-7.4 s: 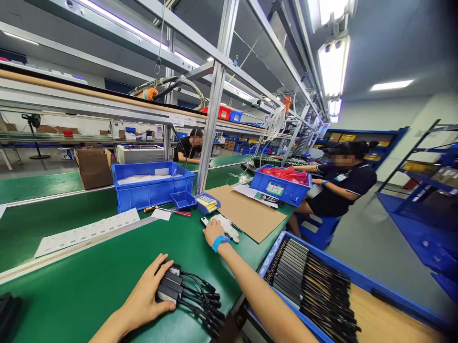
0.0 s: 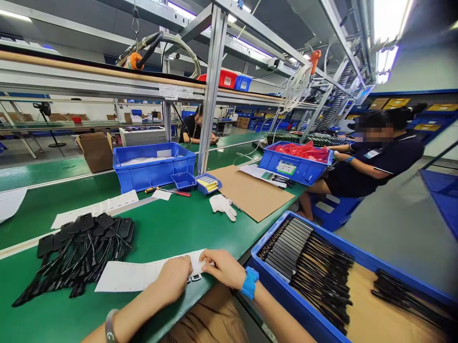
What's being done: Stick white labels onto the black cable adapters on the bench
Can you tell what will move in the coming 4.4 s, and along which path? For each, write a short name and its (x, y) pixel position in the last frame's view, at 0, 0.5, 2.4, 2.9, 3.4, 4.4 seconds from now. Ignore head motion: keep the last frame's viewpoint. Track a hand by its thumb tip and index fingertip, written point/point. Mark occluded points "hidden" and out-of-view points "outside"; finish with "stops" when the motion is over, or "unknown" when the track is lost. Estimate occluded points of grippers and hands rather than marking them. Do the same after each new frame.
white label sheet: (150, 273) (154, 274) hidden hidden (165, 259) (165, 270)

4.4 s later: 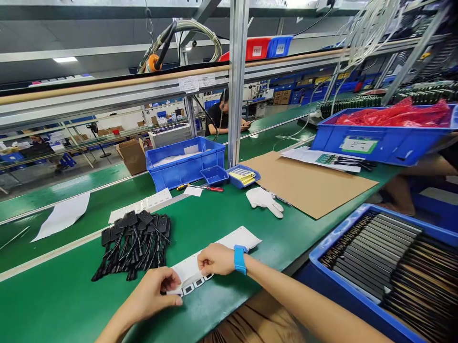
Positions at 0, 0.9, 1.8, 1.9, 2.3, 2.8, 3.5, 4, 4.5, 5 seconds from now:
pile of black cable adapters: (135, 244) (135, 244) (135, 244) (135, 244) (135, 244) (135, 244) (135, 244) (124, 243) (122, 249) (127, 243)
white label sheet: (204, 265) (207, 259) (213, 249) (213, 249) (215, 251) (194, 272) (177, 270) stops
white label: hidden hidden hidden hidden hidden hidden (224, 231) (192, 223) (188, 217) (191, 224)
left hand: (180, 290)/(179, 289) (200, 268)/(198, 269) (212, 253)/(209, 255) (212, 251)/(210, 254) (216, 261)/(211, 254) (160, 291)/(157, 266) (162, 244)/(169, 235) (147, 255)/(158, 227) (139, 220)/(131, 213) (176, 243)/(176, 241)
right hand: (204, 274)/(203, 273) (223, 260)/(222, 259) (244, 233)/(244, 235) (243, 234)/(243, 235) (242, 231)/(241, 230) (238, 229)/(237, 232) (230, 221)/(230, 223) (199, 213)/(200, 217) (195, 209)/(196, 212) (198, 211)/(197, 216)

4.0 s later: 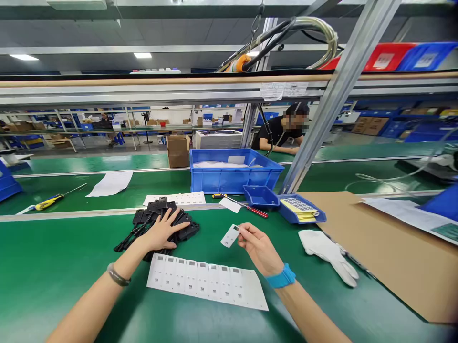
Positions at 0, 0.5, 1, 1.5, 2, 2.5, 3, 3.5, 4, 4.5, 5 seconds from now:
black cable adapter: hidden hidden (210, 245) (215, 254) (217, 254) (218, 256) (219, 259) (220, 258) (216, 258) (212, 258) (246, 230)
white label: (230, 235) (226, 227) (232, 236) (222, 251) (224, 251) (220, 254) (221, 258) (221, 259) (216, 259) (211, 258) (246, 230)
left hand: (171, 245)/(189, 223) (173, 208)/(166, 199) (212, 250)/(209, 247) (222, 275)/(216, 256) (222, 273)/(219, 260) (223, 281)/(220, 258) (225, 275)/(220, 260) (223, 276)/(221, 261) (214, 264)/(218, 259) (211, 259)/(209, 252) (214, 320)/(226, 303)
right hand: (242, 228)/(241, 232) (237, 222)/(236, 226) (244, 227)/(240, 231) (224, 241)/(229, 246) (225, 242)/(229, 248) (221, 246)/(226, 250) (221, 250)/(226, 255) (222, 251)/(226, 256) (214, 258)/(215, 242) (215, 259)/(207, 241) (250, 238)/(239, 229)

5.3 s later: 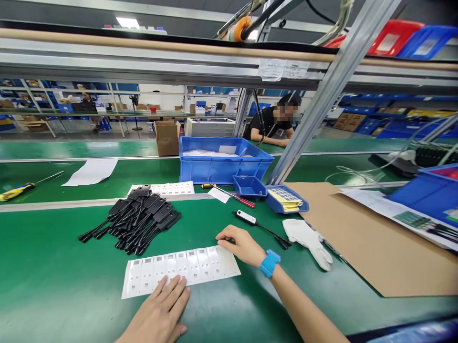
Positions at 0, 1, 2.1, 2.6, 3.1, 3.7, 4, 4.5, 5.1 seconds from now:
white label sheet: (182, 270) (182, 270) (182, 270) (182, 270) (182, 270) (182, 270) (182, 270) (173, 265) (175, 255)
black cable adapter: hidden (161, 216) (195, 249) (196, 249) (192, 250) (187, 242) (230, 215) (242, 211) (242, 211)
white label: hidden (206, 225) (197, 249) (198, 250) (192, 250) (187, 242) (230, 215) (242, 210) (242, 210)
left hand: (181, 323)/(198, 292) (165, 220)/(160, 208) (200, 266)/(196, 249) (200, 264)/(197, 248) (191, 257)/(195, 250) (183, 243)/(184, 238) (184, 264)/(184, 235) (178, 275)/(182, 261) (162, 228)/(160, 215)
right hand: (222, 239)/(219, 241) (218, 216)/(217, 220) (197, 242)/(200, 243) (198, 242)/(201, 244) (189, 253)/(191, 238) (187, 255)/(188, 224) (223, 229)/(215, 213) (197, 251)/(195, 250) (211, 223)/(212, 225)

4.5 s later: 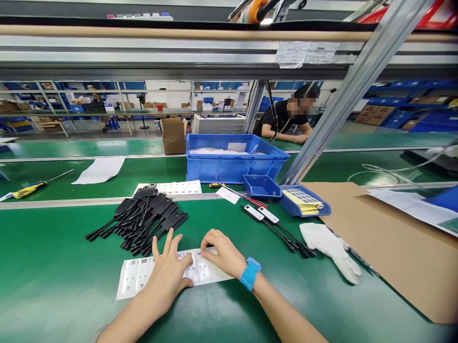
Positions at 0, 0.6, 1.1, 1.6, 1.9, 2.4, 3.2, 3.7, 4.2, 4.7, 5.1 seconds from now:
black cable adapter: hidden (162, 219) (167, 219) (200, 255) (204, 260) (205, 262) (194, 250) (195, 246) (246, 217) stops
white label: hidden (208, 232) (216, 232) (207, 252) (205, 260) (207, 261) (194, 249) (195, 245) (246, 216) stops
left hand: (184, 278)/(188, 264) (167, 229)/(166, 215) (178, 230)/(173, 216) (205, 273)/(202, 248) (208, 276)/(204, 250) (207, 273)/(206, 250) (189, 246)/(199, 239) (188, 240)/(190, 231) (179, 276)/(183, 236) (182, 281)/(179, 236) (183, 281)/(179, 236)
right hand: (204, 254)/(202, 253) (220, 226)/(221, 228) (229, 220)/(227, 223) (211, 236)/(214, 239) (205, 243)/(210, 246) (207, 245)/(211, 247) (190, 271)/(192, 233) (194, 256)/(197, 223) (201, 255)/(197, 248) (201, 250)/(198, 248) (195, 267)/(191, 255)

